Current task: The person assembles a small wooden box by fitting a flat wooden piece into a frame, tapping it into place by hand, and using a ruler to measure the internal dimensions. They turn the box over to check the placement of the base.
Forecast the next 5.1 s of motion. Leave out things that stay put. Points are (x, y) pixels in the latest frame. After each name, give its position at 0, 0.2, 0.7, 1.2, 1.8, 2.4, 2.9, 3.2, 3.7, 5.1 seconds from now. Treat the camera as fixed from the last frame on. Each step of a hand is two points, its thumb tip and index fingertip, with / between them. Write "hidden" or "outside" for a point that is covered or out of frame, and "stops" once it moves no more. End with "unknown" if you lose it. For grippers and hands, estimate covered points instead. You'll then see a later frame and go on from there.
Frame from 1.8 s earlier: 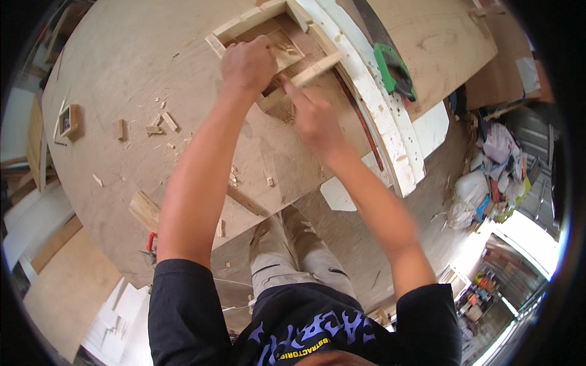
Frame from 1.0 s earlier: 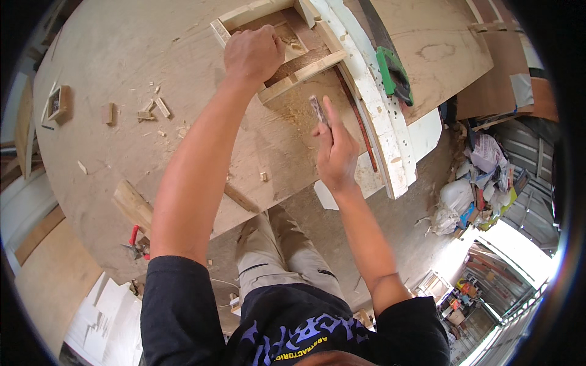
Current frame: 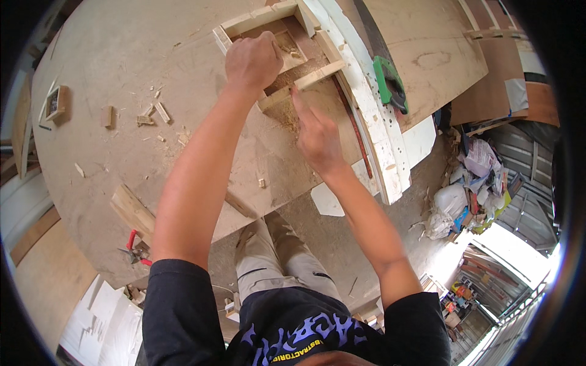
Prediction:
flat metal file: (293, 89) (292, 86) (316, 102) (289, 87) (306, 109) (299, 98) (287, 105) (280, 113) (278, 116) (288, 82)
left hand: (273, 42)/(269, 49) (273, 40)/(269, 45) (275, 39)/(270, 41) (274, 41)/(270, 42) (287, 48)/(286, 43) (284, 72)/(283, 74) (249, 82)/(253, 84) (245, 107)/(247, 96) (261, 110)/(262, 102) (277, 67)/(275, 67)
right hand: (306, 119)/(295, 86) (303, 124)/(293, 92) (311, 96)/(310, 78) (294, 95)/(290, 82) (309, 91)/(301, 88) (306, 107)/(302, 100) (299, 118)/(297, 108) (297, 130)/(301, 116) (280, 122)/(286, 105) (304, 107)/(290, 77)

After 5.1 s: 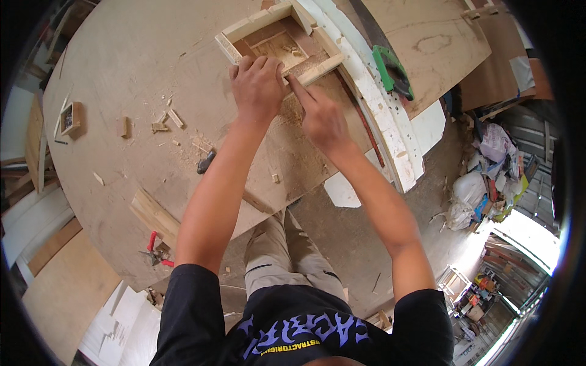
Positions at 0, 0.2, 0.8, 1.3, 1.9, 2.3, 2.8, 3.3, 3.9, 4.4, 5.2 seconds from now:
flat metal file: (290, 80) (292, 80) (315, 95) (303, 87) (316, 82) (296, 81) (317, 97) (298, 82) (292, 80) (295, 82) (312, 79)
left hand: (278, 67)/(277, 67) (276, 67)/(275, 67) (278, 64)/(276, 67) (277, 64)/(276, 67) (279, 64)/(277, 67) (277, 65)/(276, 66) (281, 67)/(278, 70) (282, 68)/(277, 71) (287, 99)/(278, 89) (283, 97)/(275, 88) (286, 96)/(274, 86)
right hand: (308, 102)/(291, 74) (311, 107)/(294, 77) (301, 89)/(298, 74) (316, 101)/(298, 85) (331, 95)/(317, 83) (311, 97)/(295, 81) (321, 105)/(303, 85) (312, 98)/(296, 82) (314, 99)/(293, 81) (310, 95)/(291, 77) (321, 95)/(310, 80)

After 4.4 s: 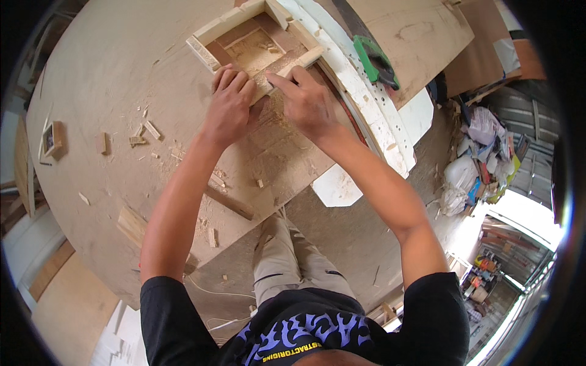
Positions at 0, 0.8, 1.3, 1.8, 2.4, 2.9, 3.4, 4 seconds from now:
flat metal file: (274, 81) (292, 76) (276, 88) (266, 81) (289, 64) (302, 80) (292, 65) (346, 151)
left hand: (263, 98)/(253, 89) (265, 96)/(252, 87) (264, 98)/(252, 90) (264, 99)/(253, 90) (291, 84)/(283, 73) (290, 81)/(280, 80) (289, 80)/(278, 82) (287, 88)/(279, 77)
right hand: (290, 93)/(269, 76) (302, 92)/(290, 77) (299, 106)/(285, 94) (274, 93)/(268, 78) (301, 72)/(294, 60) (308, 85)/(301, 73) (310, 84)/(293, 66) (343, 146)/(336, 134)

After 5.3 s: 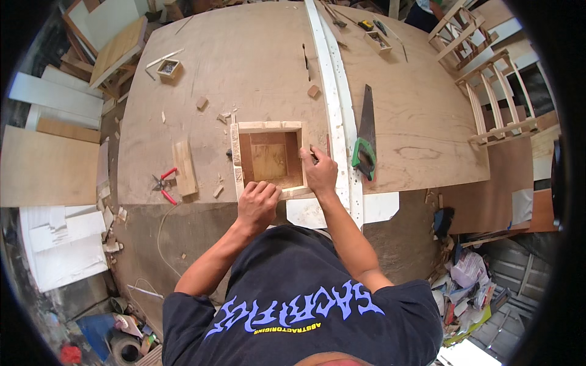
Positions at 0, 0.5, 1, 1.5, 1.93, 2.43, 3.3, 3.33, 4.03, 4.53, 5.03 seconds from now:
small wooden box with white base: (270, 160) (248, 147) (253, 135) (289, 152) (283, 167) (292, 155) (284, 157) (284, 158) (330, 204) (330, 194) (344, 187)
left hand: (276, 198)/(278, 193) (236, 162)/(240, 159) (222, 144)/(227, 157) (238, 147)/(255, 147) (262, 157)/(251, 148) (268, 148)/(264, 141) (258, 153)/(257, 144) (258, 154)/(257, 145) (319, 209)/(310, 190) (302, 204)/(292, 186) (310, 202)/(310, 176)
right hand: (306, 152)/(313, 147) (317, 167)/(330, 160) (298, 148)/(311, 135) (315, 145)/(331, 132) (309, 145)/(317, 136) (318, 159)/(314, 160) (310, 162)/(317, 160) (310, 163)/(318, 160) (331, 228)/(349, 214) (339, 237)/(350, 221) (357, 202)/(368, 185)

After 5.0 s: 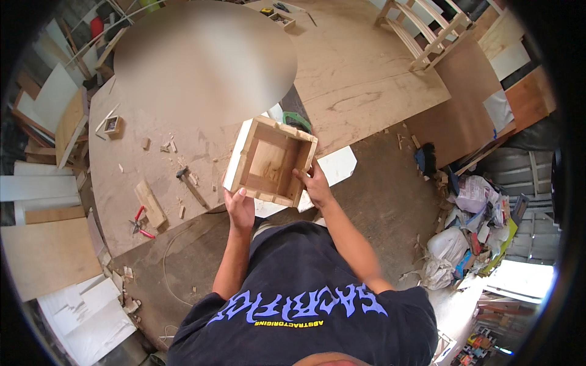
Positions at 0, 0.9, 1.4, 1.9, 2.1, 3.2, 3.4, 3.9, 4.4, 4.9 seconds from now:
small wooden box with white base: (273, 162) (269, 212) (230, 222) (195, 207) (181, 205) (180, 200) (184, 193) (223, 177) stops
handsaw with green handle: (294, 110) (288, 107) (329, 129) (279, 175) (274, 193) (265, 203) (274, 203) (303, 167) (269, 201) (276, 198)
left hand: (240, 188)/(236, 166) (275, 232)/(259, 236) (237, 232)/(215, 246) (197, 223)/(178, 229) (186, 224)/(168, 230) (190, 218)/(168, 227) (193, 210)/(173, 215) (227, 198)/(227, 187) (233, 211)/(208, 204) (215, 199)/(220, 198)
right hand: (294, 171)/(303, 151) (293, 149)/(286, 132) (359, 141)/(354, 143) (325, 177)/(330, 183) (315, 188)/(323, 194) (302, 207)/(306, 209) (311, 210)/(312, 208) (339, 201)/(339, 203) (308, 218)/(312, 218) (315, 217)/(320, 221)

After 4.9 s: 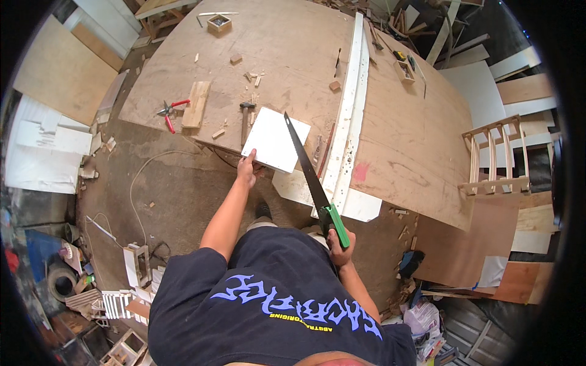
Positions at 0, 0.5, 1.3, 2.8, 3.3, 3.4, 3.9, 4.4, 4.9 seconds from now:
small wooden box with white base: (276, 141) (284, 128) (269, 141) (258, 148) (276, 142) (287, 145) (336, 169) (334, 168) (331, 167)
handsaw with green handle: (318, 189) (357, 186) (386, 188) (378, 157) stops
left hand: (255, 149)/(256, 153) (257, 137)/(253, 136) (244, 165)/(255, 161) (225, 162)/(234, 159) (242, 150)/(245, 146) (251, 152)/(252, 149) (316, 169)/(311, 172) (312, 171)/(305, 169) (308, 168)/(304, 169)
right hand: (329, 229)/(328, 235) (357, 225)/(351, 229) (380, 208)/(375, 212) (298, 143)/(294, 139) (297, 146)/(314, 139) (305, 152)/(325, 146) (351, 173)/(369, 160) (332, 162)/(353, 148) (341, 165)/(362, 153)

